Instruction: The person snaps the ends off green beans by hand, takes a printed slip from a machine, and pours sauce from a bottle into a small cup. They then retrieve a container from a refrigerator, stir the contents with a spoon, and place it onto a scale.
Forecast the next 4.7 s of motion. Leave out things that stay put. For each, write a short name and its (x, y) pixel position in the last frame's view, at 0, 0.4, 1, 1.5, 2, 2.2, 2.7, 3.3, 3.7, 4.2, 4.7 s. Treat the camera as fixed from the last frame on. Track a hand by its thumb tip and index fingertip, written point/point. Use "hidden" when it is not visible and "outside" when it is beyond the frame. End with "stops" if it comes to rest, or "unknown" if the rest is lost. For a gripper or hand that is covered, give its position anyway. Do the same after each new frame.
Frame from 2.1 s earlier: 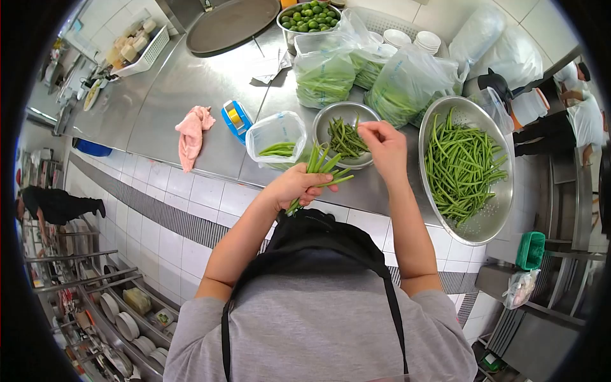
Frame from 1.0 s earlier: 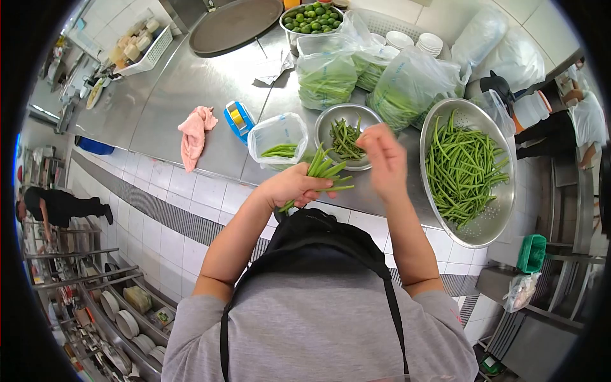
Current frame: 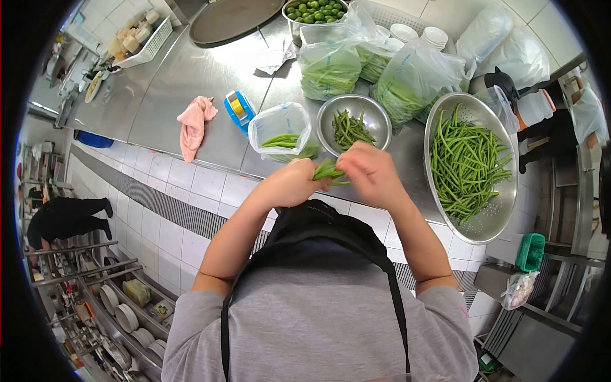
bunch of green beans: (323, 173) (312, 149) (315, 139) (317, 118) (329, 116) (332, 115) (328, 115) (335, 118) (324, 112) (330, 111) (333, 114)
left hand: (327, 181)/(316, 186) (328, 137)/(336, 134) (332, 126)/(328, 119) (327, 103)/(324, 100) (341, 99)/(336, 96) unknown
right hand: (347, 163)/(345, 162) (368, 121)/(367, 114) (371, 129)/(370, 127) (360, 131)/(356, 122) (364, 122)/(361, 120) (361, 125)/(356, 125) (370, 121)/(374, 116) (370, 129)/(373, 128) (371, 121)/(371, 114) (369, 128)/(368, 129) (359, 130)/(358, 123)

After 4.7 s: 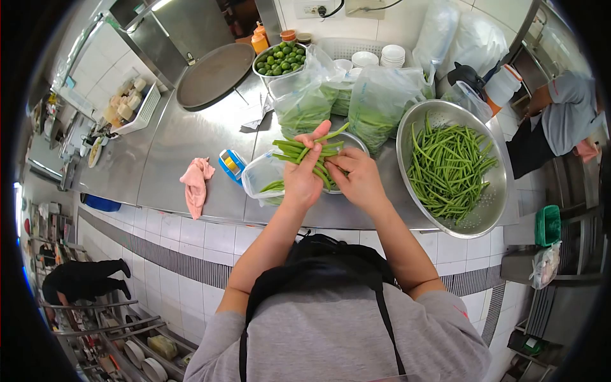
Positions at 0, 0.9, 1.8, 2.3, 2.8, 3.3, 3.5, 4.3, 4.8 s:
bunch of green beans: (305, 156) (300, 149) (296, 152) (298, 150) (292, 152) (307, 161) (297, 154) (279, 154) (291, 178)
left hand: (316, 141)/(310, 140) (303, 133)/(299, 132) (299, 136)/(294, 139) (301, 134)/(295, 134) (290, 132)/(286, 134) (304, 148)/(301, 152) (292, 136)/(288, 138) (272, 136)/(271, 133) (287, 151)/(293, 172)
right hand: (332, 164)/(330, 158) (329, 171)/(326, 165) (344, 153)/(346, 149) (323, 188)/(328, 188) (321, 174)/(318, 172) (348, 162)/(341, 162) (353, 171)/(355, 163) (356, 175)/(352, 166) (441, 190)/(446, 185)

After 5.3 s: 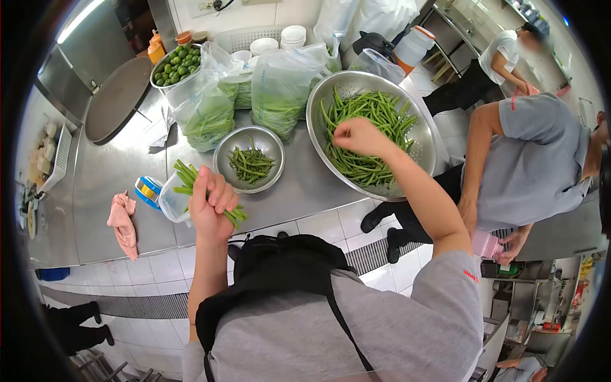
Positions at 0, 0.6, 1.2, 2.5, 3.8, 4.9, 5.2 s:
bunch of green beans: (206, 195) (207, 197) (243, 146) (210, 170) (207, 172) (174, 184) (220, 190)
right hand: (336, 143)/(335, 139) (377, 162)/(380, 156) (277, 150)/(287, 155) (244, 154)/(240, 150) (254, 155)/(252, 149) (260, 156)/(256, 152) (256, 147)/(251, 143)

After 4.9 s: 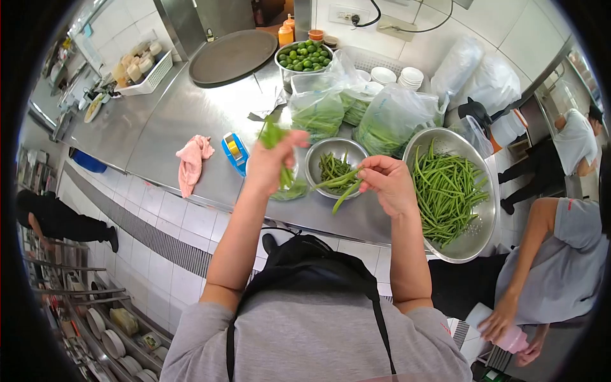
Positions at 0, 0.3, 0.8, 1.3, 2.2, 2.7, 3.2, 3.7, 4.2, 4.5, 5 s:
bunch of green beans: (278, 153) (316, 179) (317, 177) (314, 180) (304, 181) (302, 183) (291, 171) (300, 169) (298, 170) (298, 163) (296, 165)
left hand: (294, 132)/(299, 133) (335, 172)/(343, 175) (332, 184)/(329, 189) (322, 189)/(310, 195) (321, 186)/(321, 184) (319, 189)/(321, 188) (304, 157)/(313, 155) (309, 158)/(316, 161) (302, 154)/(308, 159) (309, 157)/(315, 158) (296, 147)/(304, 145)
right hand: (363, 168)/(361, 163) (363, 160)/(360, 154) (369, 158)/(368, 145) (350, 185)/(347, 178) (340, 176)/(339, 167) (342, 174)/(341, 167) (349, 171)/(348, 161) (327, 179)/(327, 173) (334, 173)/(332, 169) (327, 177)/(324, 175) (340, 167)/(339, 171)

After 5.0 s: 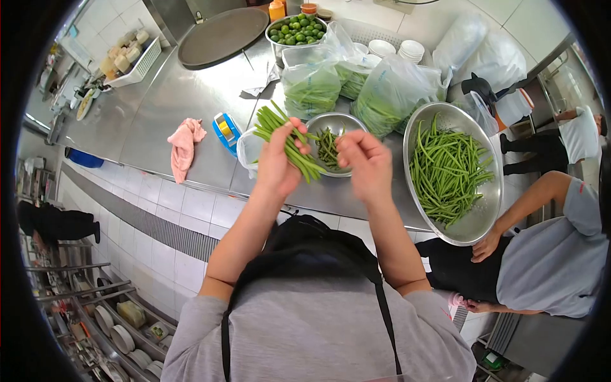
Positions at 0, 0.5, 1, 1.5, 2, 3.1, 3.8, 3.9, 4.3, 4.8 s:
bunch of green beans: (288, 143) (320, 150) (299, 125) hidden hidden hidden hidden hidden hidden hidden
left hand: (288, 124)/(296, 122) (326, 162)/(318, 133) (260, 160)/(255, 133) (241, 156)/(245, 133) (253, 130)/(254, 110) (438, 147)/(441, 146) (456, 156)/(457, 161) (452, 152)/(455, 158) (457, 156)/(459, 163) (459, 165)/(457, 170)
right hand: (337, 144)/(335, 148) (329, 157)/(322, 146) (306, 101)/(295, 107) (270, 157)/(272, 145) (431, 125)/(431, 124) (451, 179)/(453, 176) (463, 174)/(462, 177) (461, 174)/(462, 174) (443, 187)/(443, 174) (460, 160)/(461, 154)

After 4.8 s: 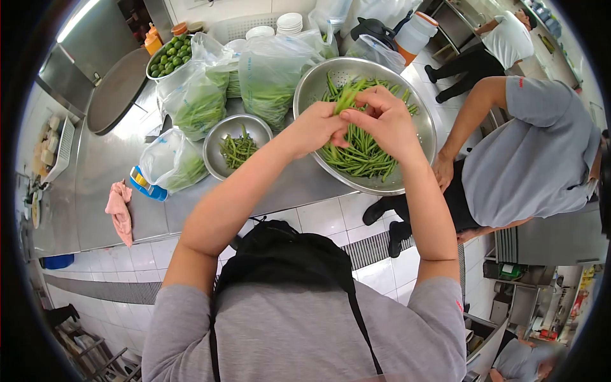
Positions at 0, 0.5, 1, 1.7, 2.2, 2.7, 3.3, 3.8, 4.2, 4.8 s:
small bunch of green beans: (342, 107) (318, 108) (346, 113) (195, 169) (184, 179) (200, 174) (212, 169) (212, 174) (220, 160) (247, 172)
left hand: (353, 116)/(356, 121) (330, 109)/(339, 115) (346, 115)/(351, 110) (203, 147)/(212, 147) (191, 159)/(197, 160) (204, 159)/(213, 159) (214, 163)/(225, 164) (191, 171)/(200, 142) (202, 157)/(217, 152) (227, 218)/(232, 214)
right hand: (351, 109)/(351, 103) (368, 155)/(367, 151) (375, 126)/(371, 122) (223, 142)/(220, 133) (227, 137)/(226, 130) (224, 130)/(221, 134) (207, 153)/(206, 152) (207, 148)/(206, 148) (221, 123)/(220, 127) (250, 144)/(248, 143)

